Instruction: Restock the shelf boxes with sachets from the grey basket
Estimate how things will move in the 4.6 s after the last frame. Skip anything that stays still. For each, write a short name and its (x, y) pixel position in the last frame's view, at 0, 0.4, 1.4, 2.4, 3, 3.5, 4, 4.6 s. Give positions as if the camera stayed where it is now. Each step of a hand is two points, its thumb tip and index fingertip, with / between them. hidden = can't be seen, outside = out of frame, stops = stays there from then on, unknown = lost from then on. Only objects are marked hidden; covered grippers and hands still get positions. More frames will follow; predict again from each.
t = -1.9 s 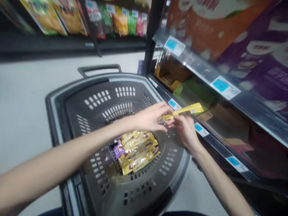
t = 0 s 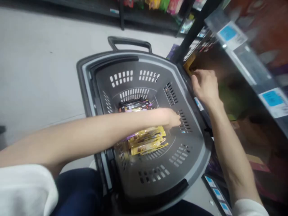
yellow sachet: hidden hidden (166, 124) (181, 88) (189, 97) (188, 96) (192, 92) (190, 93)
right hand: (192, 78)/(190, 78) (166, 112)/(164, 112) (174, 99)/(169, 106) (185, 95)/(189, 91) (192, 91)/(196, 90) (188, 94)/(194, 93) (190, 93)/(199, 96) (191, 92)/(198, 95)

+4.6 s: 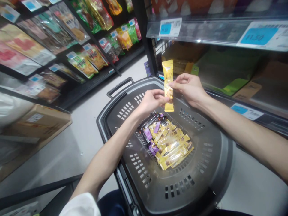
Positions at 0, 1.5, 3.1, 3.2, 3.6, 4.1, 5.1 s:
yellow sachet: (168, 86) (159, 82) hidden hidden hidden hidden hidden
purple sachet: (157, 127) (157, 127) (157, 127) (157, 127) (157, 127) (157, 127) (158, 114)
left hand: (172, 98)/(168, 96) (158, 87)/(159, 90) (167, 76)/(174, 67) (165, 80)/(172, 71) (151, 119)/(154, 119) (157, 135)/(156, 133) (154, 117)/(155, 118)
right hand: (169, 85)/(177, 82) (167, 92)/(163, 94) unknown

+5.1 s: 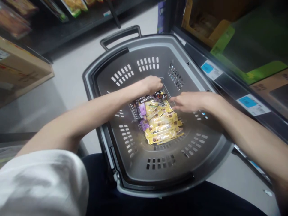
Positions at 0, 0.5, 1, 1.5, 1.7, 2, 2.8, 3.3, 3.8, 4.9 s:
purple sachet: (161, 90) (166, 72) (176, 60) (177, 56) (175, 54) (177, 55) (176, 59) (175, 60) (173, 60) (171, 62)
left hand: (154, 93)/(155, 94) (162, 61)/(162, 55) (166, 34)/(171, 37) (176, 61)/(175, 60) (177, 62)/(173, 60) (177, 68)/(174, 60) (175, 66)/(172, 62) (175, 68)/(173, 63) (177, 70)/(172, 65) (174, 72)/(168, 65)
right hand: (173, 108)/(173, 106) (168, 94)/(171, 83) (172, 72)/(173, 82) (170, 63)/(176, 76) (169, 61)/(176, 68) (170, 63)/(179, 64) (172, 65)/(177, 65) (173, 68)/(179, 64) (169, 70)/(176, 66) (173, 72)/(176, 67)

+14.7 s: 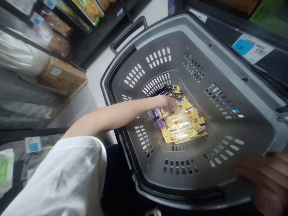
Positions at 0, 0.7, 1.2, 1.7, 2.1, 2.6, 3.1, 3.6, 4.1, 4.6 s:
purple sachet: hidden (193, 44) (198, 48) (206, 37) (198, 39) (200, 40) (198, 44) (199, 40) (205, 43) (204, 49)
left hand: (169, 112)/(169, 112) outside (198, 52)/(195, 44) (200, 59)/(201, 44) (200, 49)/(195, 43) (198, 57)/(197, 39) (197, 57)/(196, 41) (202, 55)/(187, 41) (199, 60)/(210, 33) (200, 55)/(218, 36)

